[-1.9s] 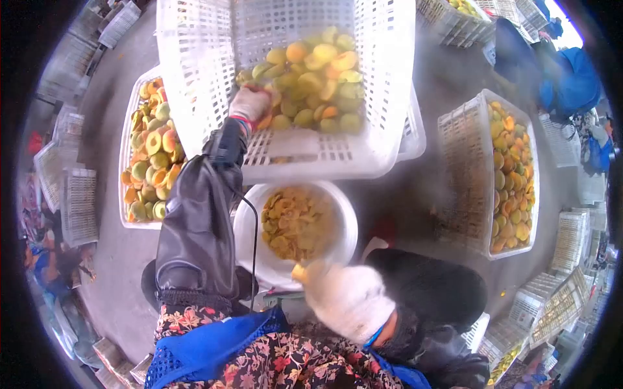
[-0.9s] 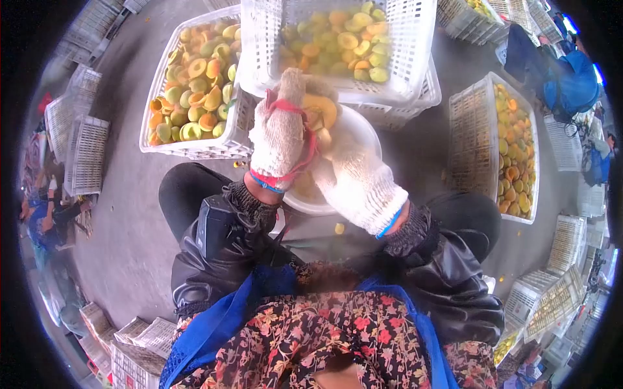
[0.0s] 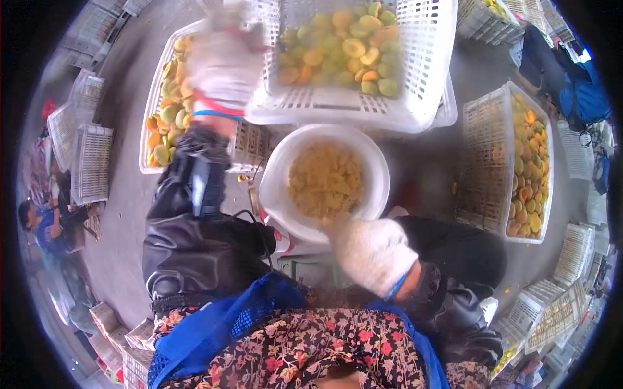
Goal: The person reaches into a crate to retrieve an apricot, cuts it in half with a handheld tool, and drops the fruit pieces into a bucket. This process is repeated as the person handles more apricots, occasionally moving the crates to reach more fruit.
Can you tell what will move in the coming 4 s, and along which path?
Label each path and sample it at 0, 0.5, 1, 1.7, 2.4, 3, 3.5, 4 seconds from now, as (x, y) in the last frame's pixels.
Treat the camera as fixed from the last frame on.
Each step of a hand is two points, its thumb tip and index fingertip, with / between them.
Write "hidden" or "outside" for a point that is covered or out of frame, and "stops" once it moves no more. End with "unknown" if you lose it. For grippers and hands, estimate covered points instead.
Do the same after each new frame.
pitting tool with metal loop and wooden handle: (329, 226) (334, 217) (383, 154) (332, 185) (321, 209) (302, 235) (331, 204) (339, 205)
yellow-orange apricot half: hidden hidden (328, 118) (312, 167) (310, 170) (292, 146) hidden hidden
left hand: (250, 44)/(233, 37) (306, 71)/(298, 76) (284, 116)/(296, 104) (306, 159)/(319, 140) (293, 158)/(314, 134) (294, 152)/(282, 125) (304, 67)/(293, 53) (328, 80)/(320, 79)
right hand: (343, 246)/(338, 235) (352, 228)/(344, 220) (367, 179)/(373, 161) (329, 217)/(342, 202) (320, 233)/(323, 259) (316, 251)/(310, 237) (341, 224)/(340, 217) (353, 215)/(356, 210)

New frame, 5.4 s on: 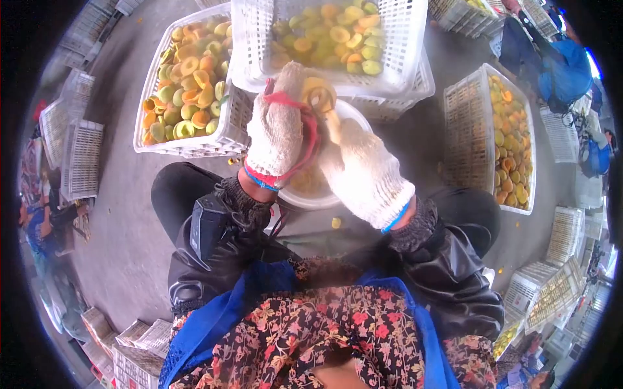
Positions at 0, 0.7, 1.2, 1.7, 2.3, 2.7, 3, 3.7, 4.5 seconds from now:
pitting tool with metal loop and wooden handle: (330, 118) (314, 134) (301, 138) (316, 165) (322, 172) (329, 172) (324, 168) (356, 124) (299, 139)
yellow apricot half: (317, 96) (307, 111) (304, 116) hidden hidden hidden hidden hidden hidden
left hand: (306, 120)/(303, 96) (272, 95)/(285, 88) (282, 85)/(306, 83) (176, 60)/(169, 56) (285, 62)/(286, 57) (281, 52)/(274, 51) (289, 56)/(283, 57) (309, 42)/(302, 42) (283, 118)/(270, 94)
right hand: (327, 153)/(335, 136) (320, 153)/(321, 172) (311, 153)/(319, 173) (330, 182)/(323, 171) (336, 178)/(339, 176) (342, 188)/(340, 179) (336, 178)/(339, 171) (363, 140)/(362, 130) (305, 166)/(310, 150)

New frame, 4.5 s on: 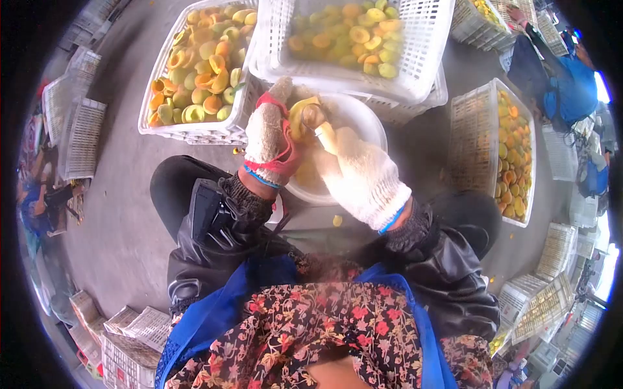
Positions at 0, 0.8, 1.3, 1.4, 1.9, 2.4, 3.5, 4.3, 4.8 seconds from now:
pitting tool with metal loop and wooden handle: (323, 133) (326, 132) (314, 146) (316, 149) (334, 164) (329, 177) (355, 129) (347, 128) (337, 131)
yellow-green apricot half: (305, 117) (315, 111) (319, 120) (316, 118) hidden hidden hidden hidden hidden
left hand: (310, 110)/(296, 85) (287, 93)/(302, 95) (295, 101)/(313, 83) (285, 96)/(317, 85) (230, 8)/outside (317, 41)/(314, 37) (337, 91)/(333, 75) (309, 93)/(320, 86) (304, 93)/(332, 83)
right hand: (327, 161)/(333, 146) (320, 166)/(315, 166) (309, 175)/(308, 156) (310, 172)/(309, 150) (345, 175)/(345, 172) (345, 189)/(346, 185) (352, 151)/(368, 141) (335, 166)/(333, 159) (336, 152)/(331, 162)

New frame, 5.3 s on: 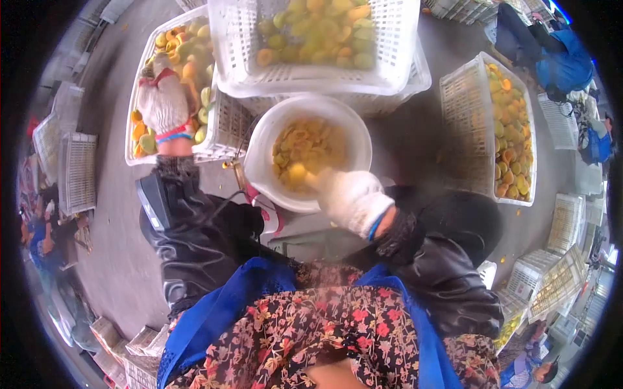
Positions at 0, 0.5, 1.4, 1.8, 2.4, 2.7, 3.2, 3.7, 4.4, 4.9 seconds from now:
pitting tool with metal loop and wooden handle: (311, 180) (330, 184) (348, 147) (334, 124) (310, 133) (306, 135) (300, 152) (300, 178) (321, 172) (307, 175)
orange apricot half: hidden hidden (341, 29) (314, 91) (291, 109) (284, 114) (291, 121) (204, 80) hidden hidden
left hand: (193, 77)/(174, 72) (347, 52)/(341, 48) (322, 35)/(323, 33) (306, 114)/(308, 93) (261, 108)/(285, 93) (279, 102)/(301, 99) (257, 109)/(309, 103) (213, 92)/(198, 81) (345, 51)/(342, 47) (221, 59)/(219, 46)
right hand: (324, 197)/(320, 183) (347, 198)/(351, 193) (354, 169)/(352, 156) (332, 150)/(342, 122) (309, 160)/(322, 148) (304, 167)/(315, 151) (307, 167)/(318, 202) (307, 195)/(303, 183) (338, 183)/(339, 182) (321, 192)/(309, 173)

